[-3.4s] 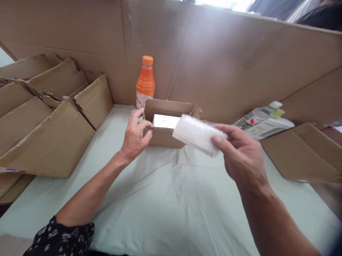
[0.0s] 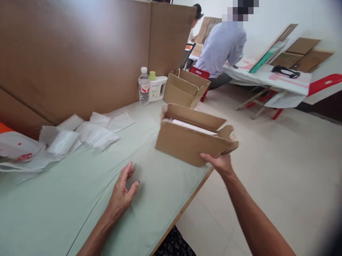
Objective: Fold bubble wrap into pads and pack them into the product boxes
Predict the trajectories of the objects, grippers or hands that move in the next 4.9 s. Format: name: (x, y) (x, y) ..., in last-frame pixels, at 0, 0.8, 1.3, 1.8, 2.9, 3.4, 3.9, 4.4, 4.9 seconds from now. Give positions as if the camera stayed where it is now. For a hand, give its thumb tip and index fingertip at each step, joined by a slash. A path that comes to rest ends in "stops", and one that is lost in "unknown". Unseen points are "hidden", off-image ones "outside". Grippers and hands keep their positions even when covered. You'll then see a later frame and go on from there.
cardboard box with white product: (192, 137) (218, 111) hidden hidden (191, 118) stops
cardboard box with purple tissue packs: hidden hidden hidden hidden (71, 180) (85, 182) (80, 187) (66, 183) (57, 188)
bubble wrap sheet: (121, 122) (121, 122) (121, 122) (121, 122) (121, 122) (121, 122) (118, 112) (116, 99) (134, 174)
left hand: (135, 180)/(131, 163) (139, 185)/(141, 172) (121, 241)/(126, 222) unknown
right hand: (199, 152)/(207, 140) (216, 127)/(231, 122) (131, 193)/(125, 183) (103, 223)/(93, 216) (110, 192)/(110, 179) (121, 126)/(119, 125) (124, 111)/(123, 112) (136, 91)/(135, 94) (140, 183)/(135, 170)

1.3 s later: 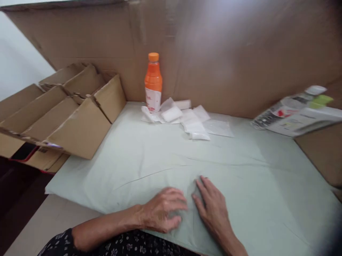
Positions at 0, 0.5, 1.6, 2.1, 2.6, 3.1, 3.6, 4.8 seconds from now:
cardboard box with purple tissue packs: (75, 129) (63, 128) (172, 145) (170, 151) (168, 151) (171, 144) (171, 144) (173, 134)
bubble wrap sheet: (218, 128) (218, 128) (218, 128) (218, 128) (228, 120) (264, 111) (222, 187) (170, 179)
left hand: (178, 216)/(189, 210) (72, 136)/(72, 119) (146, 157)/(141, 142) (147, 158)/(141, 151) (147, 160)/(143, 158) (148, 158)/(144, 150) (147, 158)/(144, 147) (140, 166)/(142, 158)
right hand: (194, 193)/(193, 180) (166, 188)/(163, 176) (188, 177)/(190, 167) (222, 135)/(217, 132) (237, 123)/(233, 123) (321, 118)/(307, 120) (223, 199)/(226, 185) (157, 186)/(156, 177)

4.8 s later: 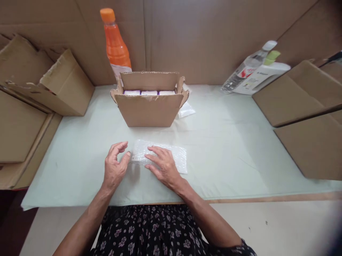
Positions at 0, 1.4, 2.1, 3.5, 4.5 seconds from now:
cardboard box with purple tissue packs: (150, 101) (150, 101) (150, 101) (150, 101) (245, 129)
bubble wrap sheet: (159, 156) (152, 154) (155, 156) (153, 103) (256, 121)
left hand: (128, 152)/(128, 144) (133, 151)/(130, 141) (132, 160)/(131, 164) unknown
right hand: (148, 165)/(145, 158) (168, 151)/(164, 143) (180, 156)/(179, 148) (191, 89)/(188, 96) (238, 165)/(254, 156)

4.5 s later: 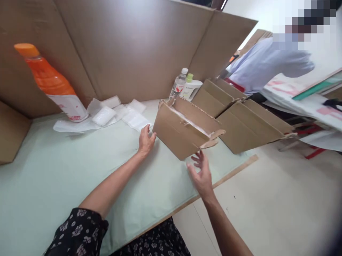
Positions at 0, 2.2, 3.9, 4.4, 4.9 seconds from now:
cardboard box with purple tissue packs: (186, 129) (199, 102) stops
cardboard box with red snack bags: (11, 134) outside (105, 172) (98, 171) (89, 169)
bubble wrap strip: (103, 115) (103, 115) (103, 115) (124, 114) (138, 128)
left hand: (156, 135)/(154, 125) outside (73, 206)/(72, 211) unknown
right hand: (189, 161)/(197, 149) (156, 155)/(157, 144) (129, 125)/(119, 121) (132, 107)/(134, 107) (133, 176)/(131, 161)

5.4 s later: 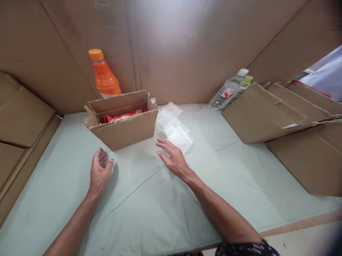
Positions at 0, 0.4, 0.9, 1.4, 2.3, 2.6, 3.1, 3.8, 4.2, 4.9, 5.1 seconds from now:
cardboard box with red snack bags: (124, 122) (125, 118) (121, 117) (121, 117) (123, 119) (118, 117) stops
bubble wrap strip: (177, 135) (177, 136) (157, 183) (140, 194) (145, 190) (145, 190) (144, 199) (134, 197) (133, 180) (130, 183) (130, 194)
left hand: (111, 157)/(101, 146) (115, 146)/(106, 135) (139, 211)/(134, 180) (114, 194)/(118, 193) (107, 137)/(101, 127) (106, 145)/(99, 134) (101, 177)/(103, 175) outside/(129, 228) (124, 208)/(124, 190) (129, 212)/(127, 196) (125, 225)/(128, 206)
right hand: (158, 149)/(153, 138) (179, 146)/(173, 146) (157, 200)/(157, 201) (155, 196)/(153, 187) (146, 134)/(147, 121) (155, 146)/(153, 136) (179, 200)/(179, 200) (155, 226)/(151, 219) (153, 216)/(144, 208) (147, 211)/(140, 206) (145, 214)/(138, 208)

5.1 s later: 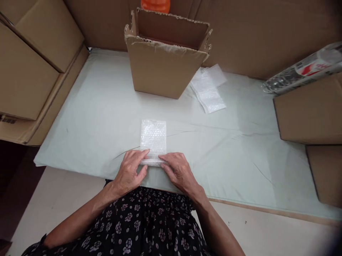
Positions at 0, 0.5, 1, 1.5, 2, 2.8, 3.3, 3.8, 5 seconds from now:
cardboard box with red snack bags: (166, 57) (166, 57) (166, 57) (166, 57) (170, 56) (158, 102) (159, 96) (159, 101) outside
bubble wrap strip: (153, 143) (150, 148) (152, 142) (166, 155) (181, 156) (144, 108) (144, 110) (152, 111) hidden
left hand: (145, 162)/(151, 150) (144, 162)/(149, 148) (139, 155)/(132, 138) (154, 142)/(155, 120) (156, 66)/(166, 69) (124, 121)/(134, 118) (126, 115)/(136, 112) (126, 121)/(115, 100) (290, 200)/(308, 176)
right hand: (162, 161)/(157, 155) (163, 161)/(158, 154) (158, 154)/(154, 146) (170, 160)/(166, 156) (188, 159)/(181, 158) (161, 106)/(163, 111) (159, 108)/(161, 116) (189, 132)/(191, 120) (315, 216)/(334, 219)

